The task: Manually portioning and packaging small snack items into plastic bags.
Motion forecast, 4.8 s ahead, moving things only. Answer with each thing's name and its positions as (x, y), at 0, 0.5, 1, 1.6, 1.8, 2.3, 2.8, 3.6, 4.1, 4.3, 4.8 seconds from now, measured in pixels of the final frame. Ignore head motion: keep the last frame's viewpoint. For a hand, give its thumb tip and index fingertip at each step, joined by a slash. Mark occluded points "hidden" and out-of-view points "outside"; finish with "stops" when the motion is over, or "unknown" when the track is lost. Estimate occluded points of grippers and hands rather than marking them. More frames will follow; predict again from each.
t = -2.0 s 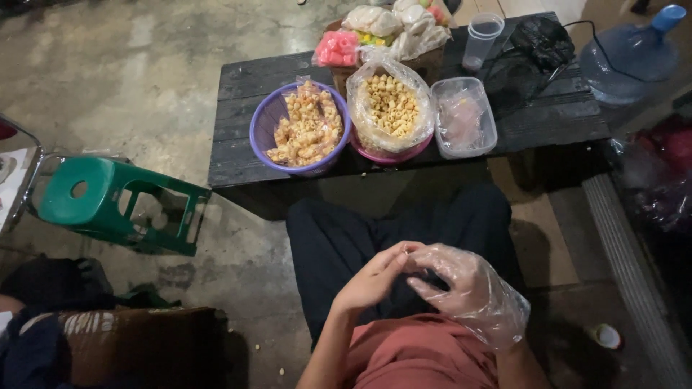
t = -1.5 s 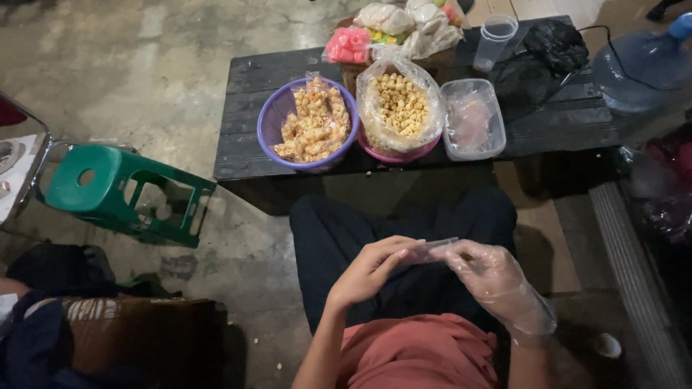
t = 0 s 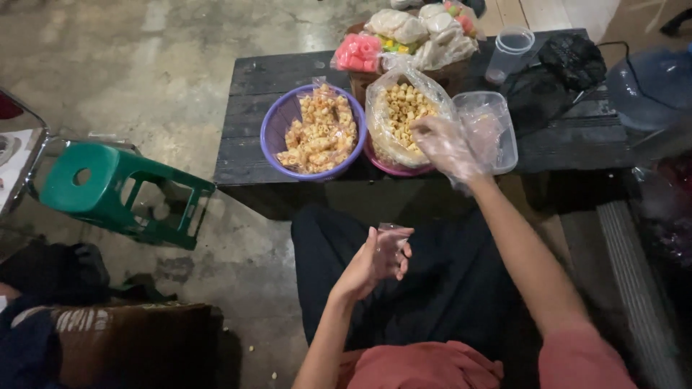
small clear plastic bag: (391, 247) (378, 238) (379, 238) (385, 220) (384, 215) (406, 243) (413, 247) (429, 253) (429, 255) (434, 254) (435, 258)
handful of yellow snack pieces: hidden hidden hidden hidden (435, 165) (418, 238) (403, 251) (416, 253) (414, 255) (422, 254) (425, 256)
left hand: (372, 225)/(412, 232) (357, 217)/(399, 221) (367, 223)/(387, 211) (395, 227)/(383, 201) (406, 224)/(385, 192) (424, 255)/(410, 220) (435, 266)/(404, 216) (437, 265)/(424, 245) (437, 263)/(425, 245) (431, 257)/(425, 245) (437, 266)/(428, 247)
right hand: (411, 134)/(408, 128) (403, 132)/(402, 133) (411, 138)/(412, 137) (426, 122)/(427, 113) (440, 151)/(439, 141) (423, 238)/(425, 218) (426, 253)/(425, 251) (443, 261)/(455, 273) (451, 267)/(463, 274) (456, 258)/(466, 268) (453, 271)/(467, 275)

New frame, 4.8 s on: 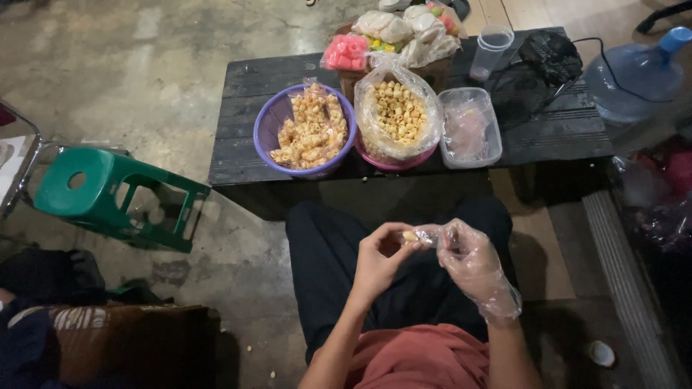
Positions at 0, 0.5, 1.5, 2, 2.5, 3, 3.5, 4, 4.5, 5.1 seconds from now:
small clear plastic bag: (421, 238) (414, 239) (362, 243) (359, 228) (362, 215) (378, 217) (397, 246) (398, 247) (403, 247) (414, 235)
handful of yellow snack pieces: (411, 237) (411, 254) (368, 256) (362, 242) (365, 229) hidden hidden hidden hidden hidden
handful of yellow snack pieces: hidden hidden hidden hidden hidden (409, 174) (419, 234) (413, 233) hidden hidden
left hand: (422, 245)/(413, 228) (414, 259)/(408, 253) (339, 219)/(379, 213) (338, 207)/(371, 199) (372, 211)/(362, 188) (400, 225)/(378, 192) (425, 258)/(404, 218) (425, 257)/(406, 222) (430, 262)/(411, 217) (419, 249)/(406, 226)
right hand: (438, 249)/(450, 252) (418, 233)/(426, 230) (384, 141)/(386, 129) (387, 142)/(391, 142) (392, 129)/(389, 126) (410, 173)/(405, 155) (413, 242)/(411, 226) (428, 247)/(408, 220) (411, 249)/(414, 243) (422, 245)/(423, 238)

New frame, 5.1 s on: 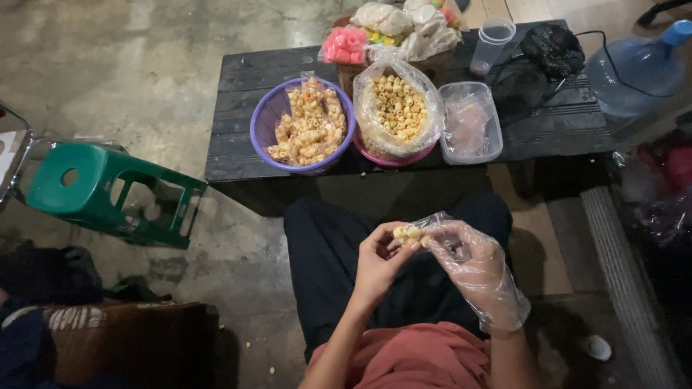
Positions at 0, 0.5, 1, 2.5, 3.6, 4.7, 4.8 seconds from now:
small clear plastic bag: (416, 232) (416, 244) (373, 242) (358, 221) (367, 228) (391, 249) (392, 249)
handful of yellow snack pieces: hidden hidden hidden hidden (399, 147) (391, 230) hidden
left hand: (420, 246)/(408, 223) (414, 250)/(407, 242) (349, 219)/(398, 229) (334, 205)/(373, 194) (342, 208)/(385, 200) (384, 231)/(410, 223) (383, 231)/(411, 225)
right hand: (425, 242)/(426, 235) (428, 243)/(426, 237) (411, 172)/(399, 166) (384, 138)/(392, 136) (402, 131)/(389, 127) (393, 240)/(389, 218) (401, 233)/(395, 215)

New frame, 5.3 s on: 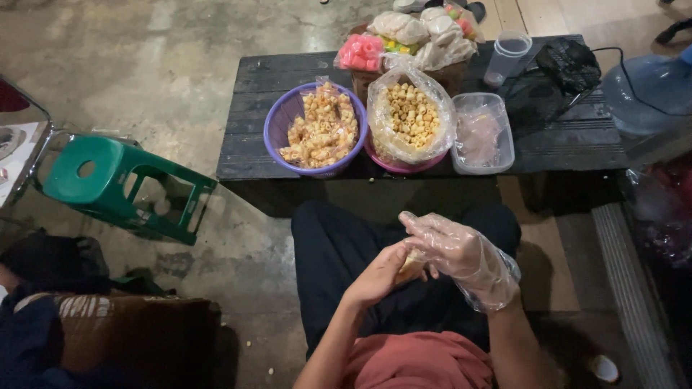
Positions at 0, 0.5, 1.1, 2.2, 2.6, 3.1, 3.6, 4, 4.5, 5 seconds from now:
small clear plastic bag: (412, 263) (414, 268) (412, 263) (415, 260) (414, 267) (382, 251) (373, 245) stops
left hand: (407, 245)/(434, 253) (407, 248)/(435, 245) (398, 238)/(429, 241) (419, 253)/(427, 224) (412, 258)/(427, 235) (373, 233)/(405, 227) (353, 220)/(395, 217) (362, 225)/(399, 222) stops
right hand: (410, 250)/(403, 223) (411, 251)/(395, 210) (420, 257)/(408, 209) (433, 256)/(432, 250) (430, 255)/(429, 250) (417, 131)/(415, 127) (418, 118)/(419, 117) (399, 135)/(400, 134) (401, 130)/(406, 134) (406, 130)/(404, 140)

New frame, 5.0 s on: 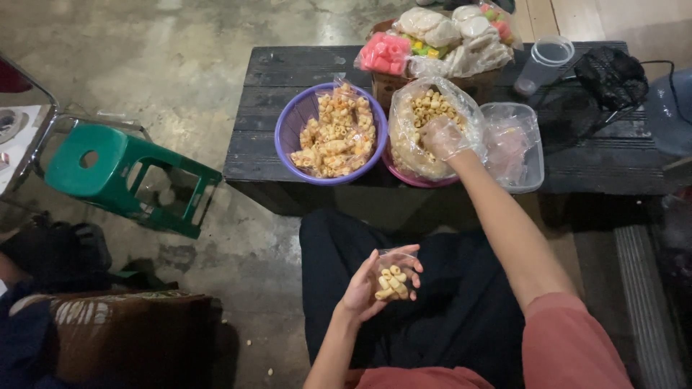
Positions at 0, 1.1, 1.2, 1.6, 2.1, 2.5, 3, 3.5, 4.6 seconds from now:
small clear plastic bag: (394, 277) (435, 319) (442, 327) (450, 340) (454, 346) (434, 319) (418, 307) (377, 285) (387, 282)
handful of yellow snack pieces: hidden (454, 315) (464, 330) hidden hidden hidden hidden hidden hidden
left hand: (377, 250)/(417, 249) (439, 298)/(454, 289) (447, 304)/(461, 294) (444, 308)/(466, 307) (456, 328)/(481, 314) (432, 295)/(458, 298) (415, 289)/(440, 284) (364, 265)/(394, 264) (381, 263)/(408, 262)
right hand: (427, 138)/(425, 149) (459, 323)/(450, 307) (468, 337)/(460, 321) (471, 346)/(464, 335) (468, 335)/(453, 325) (446, 309)/(435, 297) (432, 303)/(421, 290) (446, 141)/(436, 143) (422, 153)/(412, 145)

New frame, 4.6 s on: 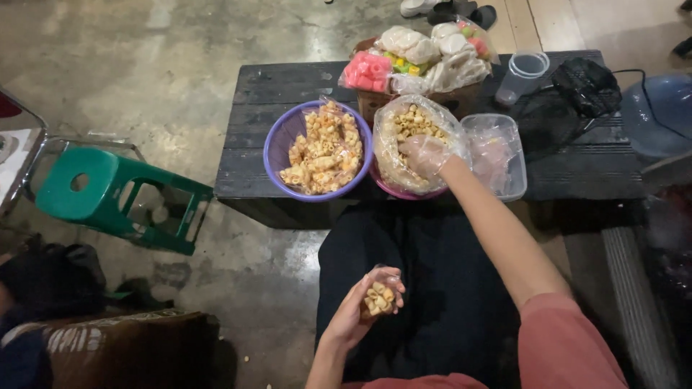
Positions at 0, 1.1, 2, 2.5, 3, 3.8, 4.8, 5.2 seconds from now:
small clear plastic bag: (378, 294) (405, 329) (426, 349) (426, 361) (421, 348) (428, 354) (351, 284) (341, 273)
handful of yellow snack pieces: hidden (457, 280) (441, 371) (434, 366) hidden hidden hidden hidden
left hand: (371, 275)/(398, 273) (397, 318)/(424, 302) (426, 334)/(443, 312) (414, 336)/(439, 318) (417, 347)/(426, 302) (425, 343)/(429, 323) (318, 269)/(354, 254) (316, 267)/(346, 247)
right hand: (411, 164)/(402, 157) (461, 278)/(443, 270) (436, 375)/(408, 336) (442, 372)/(421, 330) (421, 366)/(431, 341) (437, 352)/(431, 342) (415, 160)/(407, 164) (409, 143)/(402, 137)

